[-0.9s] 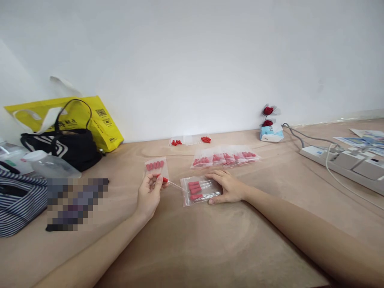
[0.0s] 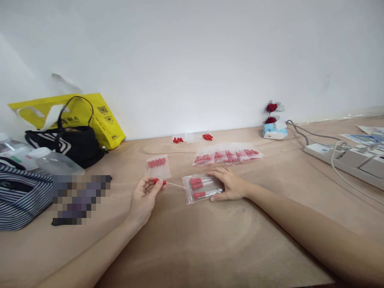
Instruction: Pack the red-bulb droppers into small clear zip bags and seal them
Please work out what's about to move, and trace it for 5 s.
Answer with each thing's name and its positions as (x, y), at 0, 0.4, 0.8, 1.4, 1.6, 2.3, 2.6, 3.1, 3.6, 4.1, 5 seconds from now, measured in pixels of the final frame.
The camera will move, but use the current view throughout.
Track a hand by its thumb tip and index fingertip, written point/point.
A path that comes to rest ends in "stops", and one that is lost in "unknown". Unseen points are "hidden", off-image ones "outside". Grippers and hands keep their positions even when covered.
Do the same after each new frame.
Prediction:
red-bulb dropper: (168, 183) (186, 191) hidden hidden hidden hidden hidden hidden hidden hidden hidden
clear zip bag of droppers: (202, 187) (203, 187) (205, 187) (201, 193) (186, 190) (185, 187) (186, 182) (183, 170) (183, 173) (184, 170) (185, 168)
left hand: (164, 181)/(156, 180) (185, 195)/(180, 191) (198, 194)/(195, 196) (192, 199)/(187, 201) (182, 203)/(176, 203) (184, 204)/(185, 200) (186, 198)/(185, 195) (185, 181)/(186, 173) (188, 191)/(189, 174) (179, 188)/(182, 186) (172, 182)/(179, 183)
right hand: (212, 202)/(205, 175) (212, 203)/(206, 175) (212, 203)/(205, 176) (212, 205)/(203, 175) (211, 202)/(203, 176) (194, 202)/(188, 194) (198, 195)/(188, 190) (197, 178)/(187, 176) (196, 184)/(191, 174) (200, 177)/(199, 178) (200, 173)/(199, 175)

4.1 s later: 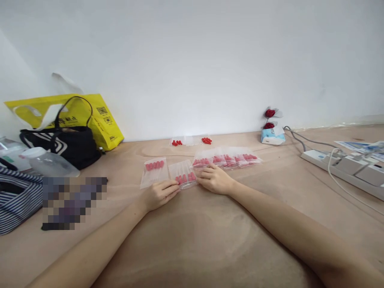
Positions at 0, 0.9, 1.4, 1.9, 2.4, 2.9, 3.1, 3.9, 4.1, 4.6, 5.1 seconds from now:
clear zip bag of droppers: (182, 174) (184, 172) (182, 169) (181, 167) (183, 168) (179, 168) (178, 167) (179, 169) (178, 168) (176, 161) (174, 162)
left hand: (177, 191)/(180, 190) (170, 186)/(177, 187) (185, 182)/(189, 179) (188, 179)/(190, 178) (176, 178)/(177, 178) (172, 180)/(175, 180) (171, 181)/(175, 180) (165, 179)/(170, 180) (171, 178)/(172, 170) (169, 163)/(170, 157) (154, 160)/(145, 165)
right hand: (199, 181)/(198, 182) (199, 177)/(198, 179) (193, 176)/(195, 178) (192, 176)/(194, 178) (195, 173)/(195, 176) (179, 178)/(182, 180) (177, 177)/(180, 181) (190, 173)/(196, 175) (196, 174)/(196, 175) (208, 181)/(210, 182) (207, 181)/(209, 182)

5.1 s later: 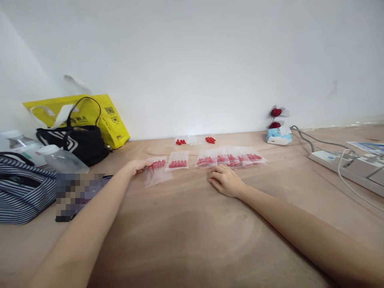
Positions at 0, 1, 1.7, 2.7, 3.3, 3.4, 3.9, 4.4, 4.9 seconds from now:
clear zip bag of droppers: (157, 170) (196, 180) (197, 178) (196, 175) (196, 176) (196, 176) (196, 174) (193, 173) (196, 174)
left hand: (158, 158)/(150, 163) (188, 187)/(192, 190) (189, 190)/(190, 189) (198, 186)/(201, 186) (182, 189)/(186, 182) (185, 192)/(187, 182) (185, 186)/(189, 185) stops
right hand: (210, 180)/(212, 181) (208, 187)/(202, 181) (212, 182)/(211, 185) (204, 182)/(204, 186) (213, 178)/(210, 180) (212, 176)/(210, 179) (208, 180)/(207, 179) (192, 182)/(196, 186) (211, 177)/(213, 180)

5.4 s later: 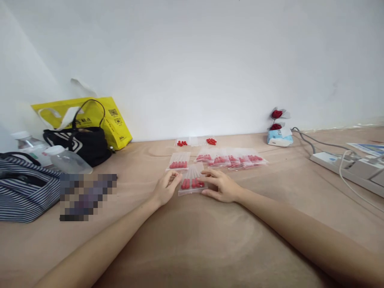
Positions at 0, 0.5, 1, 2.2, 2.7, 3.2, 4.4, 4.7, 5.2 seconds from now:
clear zip bag of droppers: (191, 181) (194, 174) (168, 159) (165, 162) stops
clear zip bag of droppers: (205, 157) (205, 157) (205, 157) (202, 177) (201, 175) (201, 173) (200, 173) (201, 174) (204, 175)
left hand: (182, 178)/(181, 178) (189, 176)/(188, 169) (172, 157)/(171, 156) (189, 191)/(194, 185) (189, 188)/(195, 185) (193, 186)/(196, 186) (192, 185)/(197, 185) (191, 187)/(194, 188) (201, 175)/(197, 172)
right hand: (205, 193)/(199, 183) (209, 202)/(201, 191) (209, 199)/(204, 190) (224, 177)/(218, 172) (214, 181)/(216, 183) (215, 179)/(217, 180) (209, 178)/(212, 182) (218, 179)/(220, 182) (215, 186)/(219, 185)

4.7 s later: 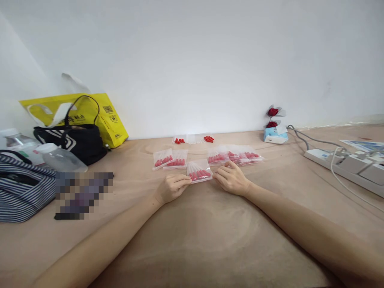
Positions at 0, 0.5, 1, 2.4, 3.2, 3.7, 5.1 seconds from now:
clear zip bag of droppers: (199, 171) (201, 171) (185, 157) stops
clear zip bag of droppers: (216, 157) (216, 157) (216, 157) (206, 167) (207, 166) (203, 165) (200, 155)
left hand: (189, 184)/(192, 185) (199, 172)/(195, 169) (183, 154)/(181, 153) (198, 179)/(202, 177) (199, 176)/(201, 176) (199, 177)/(203, 177) (196, 158)/(196, 154)
right hand: (216, 176)/(217, 179) (213, 183)/(216, 182) (215, 180)/(216, 180) (216, 175)/(217, 176) (214, 173)/(216, 176) (204, 173)/(206, 177) (224, 163)/(225, 164)

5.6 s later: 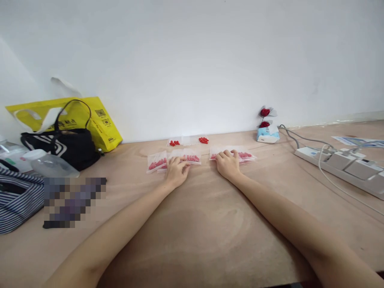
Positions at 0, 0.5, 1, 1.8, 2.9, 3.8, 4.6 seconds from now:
clear zip bag of droppers: (218, 154) (202, 177) (194, 180) (193, 178) (193, 179) (204, 175) (201, 157)
left hand: (188, 166)/(189, 166) (194, 191)/(198, 184) (186, 192)/(191, 192) (190, 190)/(193, 190) (183, 190)/(186, 192) (201, 177)/(199, 173) (194, 178)/(195, 179)
right hand: (219, 160)/(217, 162) (202, 189)/(203, 191) (210, 188)/(210, 189) (196, 188)/(197, 188) (218, 183)/(228, 185) (215, 183)/(220, 188) (233, 162)/(229, 161)

